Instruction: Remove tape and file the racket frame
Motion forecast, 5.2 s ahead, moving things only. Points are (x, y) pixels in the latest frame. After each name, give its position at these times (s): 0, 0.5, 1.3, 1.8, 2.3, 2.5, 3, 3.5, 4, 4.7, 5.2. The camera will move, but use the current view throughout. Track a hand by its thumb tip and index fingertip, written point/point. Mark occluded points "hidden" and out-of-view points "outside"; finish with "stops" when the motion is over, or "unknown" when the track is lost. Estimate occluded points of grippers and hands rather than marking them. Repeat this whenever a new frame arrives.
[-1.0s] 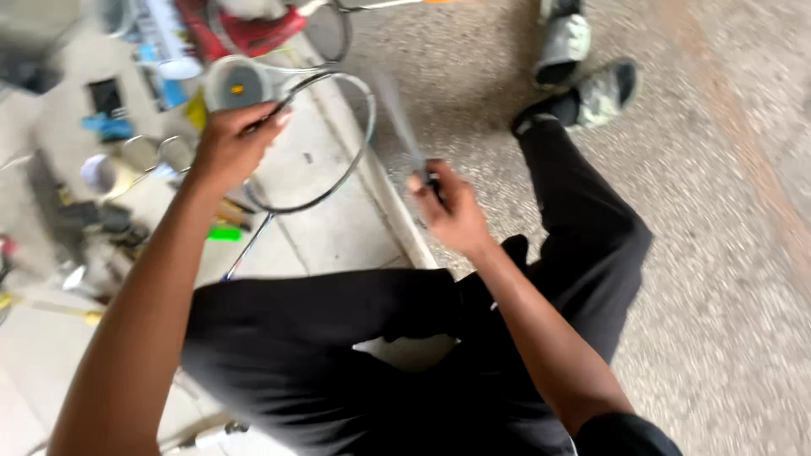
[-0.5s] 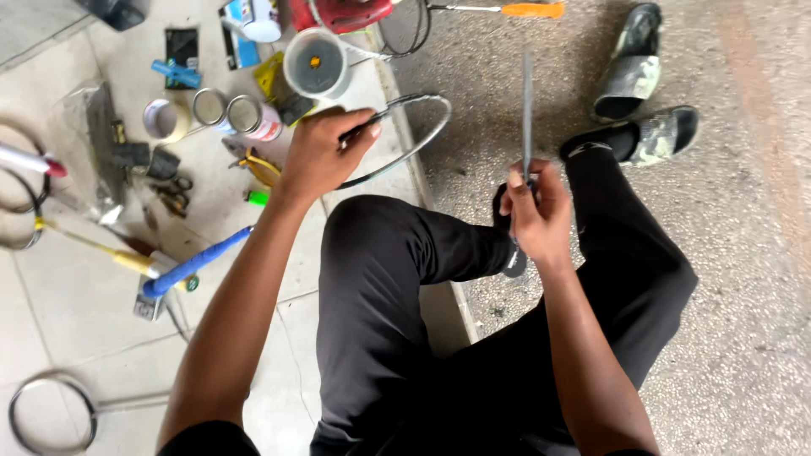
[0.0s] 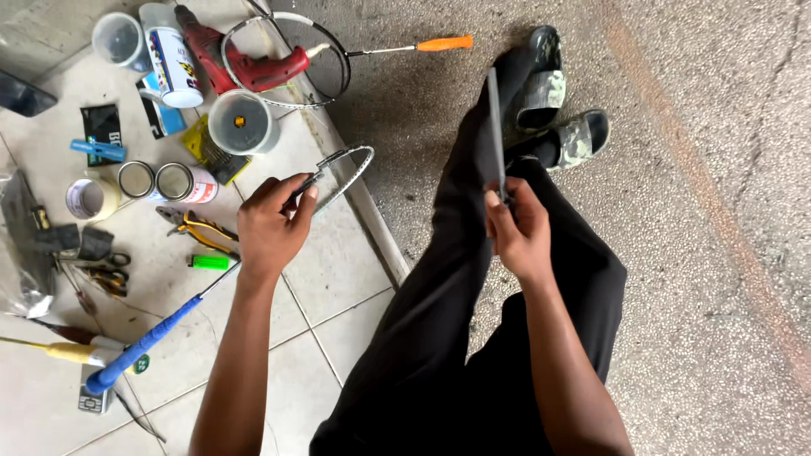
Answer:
unstrung badminton racket with blue grip: (236, 266) (238, 264) (234, 265) (229, 261) (231, 234) (230, 226) (229, 229) (229, 232) (246, 238) (235, 225) (243, 229)
flat metal hand file: (498, 142) (462, 167) (464, 167) (412, 190) (368, 213) (356, 212) (372, 181) (323, 158) (366, 140) (399, 225) (383, 242)
left hand: (310, 187)/(309, 177) (312, 195)/(308, 185) (307, 188)/(304, 180) (303, 184)/(299, 180) (306, 176)/(302, 170) (308, 173)/(300, 172) (308, 186)/(304, 190) (310, 192)/(307, 189) (323, 206)/(317, 203) (321, 206)/(316, 204) (331, 210)/(320, 236)
right hand: (493, 195)/(486, 189) (460, 236)/(452, 227) (461, 223)/(445, 213) (424, 252)/(431, 201) (385, 256)/(377, 229) (375, 253)/(365, 226) (383, 234)/(381, 203) (347, 208)/(337, 173) (361, 181)/(370, 181) (416, 267)/(413, 242) (409, 277)/(396, 252)

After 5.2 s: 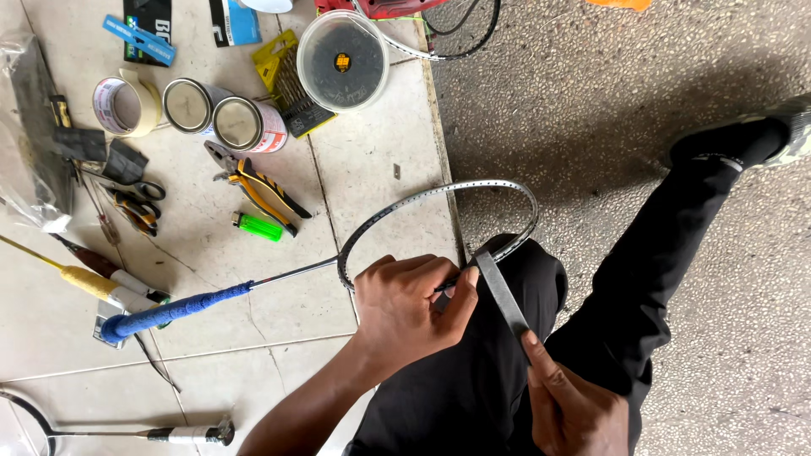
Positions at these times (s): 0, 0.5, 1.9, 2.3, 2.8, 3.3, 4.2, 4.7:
flat metal hand file: (507, 304) (542, 271) (529, 298) (500, 283) (531, 299) (536, 263) (483, 267) (597, 160)
left hand: (470, 267)/(445, 301) (475, 275)/(445, 309) (470, 268)/(450, 293) (476, 274)/(453, 303) (476, 274)/(454, 299) (474, 280)/(454, 307) (470, 275)/(445, 307) (479, 300)/(450, 328)
right hand: (534, 367)/(528, 333) (558, 349)/(559, 309) (559, 365)/(553, 327) (533, 338)/(518, 303) (562, 370)/(554, 327) (552, 337)/(555, 297) (504, 334)/(503, 298) (520, 238)/(559, 244)

